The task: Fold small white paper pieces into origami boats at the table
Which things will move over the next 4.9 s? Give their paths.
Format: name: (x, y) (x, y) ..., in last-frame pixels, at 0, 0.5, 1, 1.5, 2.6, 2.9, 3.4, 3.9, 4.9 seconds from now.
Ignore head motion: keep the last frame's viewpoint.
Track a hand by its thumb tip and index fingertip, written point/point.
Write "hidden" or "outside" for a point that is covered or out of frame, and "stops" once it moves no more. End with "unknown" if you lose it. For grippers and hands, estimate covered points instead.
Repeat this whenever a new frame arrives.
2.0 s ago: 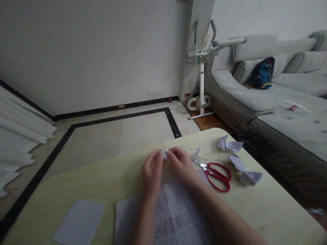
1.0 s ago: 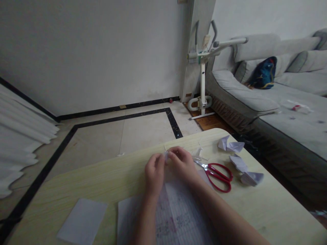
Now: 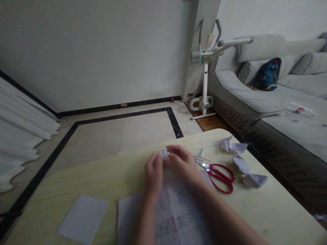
small folded white paper piece: (165, 154) (167, 154) (169, 157) (169, 158) (168, 157) (168, 161) (166, 157) (164, 155) (166, 154)
left hand: (161, 155)/(165, 160) (168, 156)/(171, 160) (168, 156)/(170, 162) (167, 156)/(169, 163) (166, 158)/(166, 167) (167, 160)/(167, 167) (164, 156)/(163, 162) (163, 155)/(163, 154) (169, 156)/(171, 157)
right hand: (171, 155)/(167, 150) (170, 152)/(169, 156) (171, 153)/(173, 157) (171, 153)/(173, 160) (170, 156)/(174, 163) (169, 161)/(174, 167) (167, 155)/(167, 161) (169, 161)/(164, 157) (170, 154)/(170, 156)

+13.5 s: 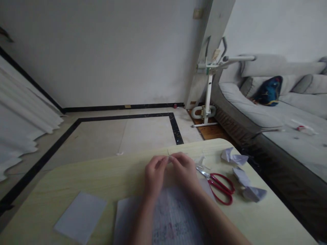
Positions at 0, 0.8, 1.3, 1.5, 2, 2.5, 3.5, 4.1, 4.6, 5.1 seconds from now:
small folded white paper piece: (169, 159) (168, 159) (167, 159) (165, 159) (161, 158) (165, 159) (163, 159) (165, 157) stops
left hand: (167, 157)/(168, 159) (165, 159)/(166, 160) (164, 158)/(164, 158) (161, 157)/(161, 157) (155, 155)/(156, 156) (160, 155)/(159, 157) (167, 159)/(165, 166) (162, 156)/(164, 159) (165, 158)/(166, 161) (164, 158)/(166, 163)
right hand: (171, 157)/(169, 160) (171, 157)/(170, 160) (173, 156)/(171, 159) (173, 157)/(171, 159) (171, 162)/(168, 164) (168, 163)/(166, 161) (172, 158)/(170, 161) (170, 158)/(168, 159) stops

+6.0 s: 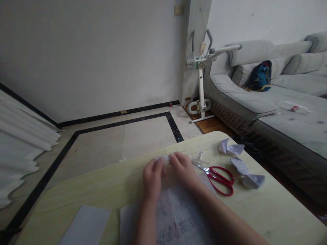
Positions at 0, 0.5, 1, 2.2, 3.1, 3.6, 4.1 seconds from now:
small folded white paper piece: (164, 159) (163, 160) (166, 160) (169, 154) (171, 155) (170, 157) (167, 156)
left hand: (163, 159)/(163, 169) (166, 160)/(167, 162) (164, 160)/(168, 165) (165, 159)/(167, 157) (170, 162)/(167, 157) (167, 161)/(166, 158) (168, 161)/(167, 158)
right hand: (171, 155)/(170, 164) (169, 159)/(170, 165) (168, 160)/(168, 165) (168, 158)/(164, 155) (173, 160)/(168, 157) (171, 160)/(166, 157) (167, 160)/(164, 157)

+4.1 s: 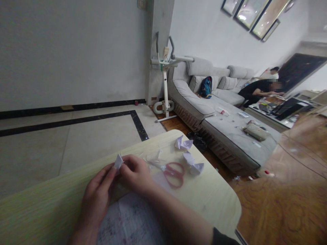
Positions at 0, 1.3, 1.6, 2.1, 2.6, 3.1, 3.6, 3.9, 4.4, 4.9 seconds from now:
small folded white paper piece: (119, 162) (121, 162) (119, 163) (120, 160) (126, 162) (123, 164) (122, 163) (119, 163) (125, 165) (134, 167)
white origami paper boat: (189, 159) (189, 159) (189, 159) (189, 159) (189, 159) (189, 159) (183, 157) (177, 159) (137, 187) (135, 181)
left hand: (117, 168)/(119, 163) (117, 167)/(122, 164) (114, 167)/(120, 167) (122, 167)/(122, 163) (127, 168)/(128, 164) (123, 169)/(127, 165) (121, 168)/(126, 165) (119, 168)/(124, 165) (123, 172)/(126, 168) (132, 172)/(135, 167)
right hand: (119, 167)/(115, 163) (120, 167)/(119, 166) (120, 168)/(118, 168) (123, 165)/(117, 166) (128, 168)/(126, 168) (181, 157)/(185, 148) (183, 160)/(182, 153) (179, 157)/(176, 150) (150, 181)/(150, 167) (145, 175)/(144, 166)

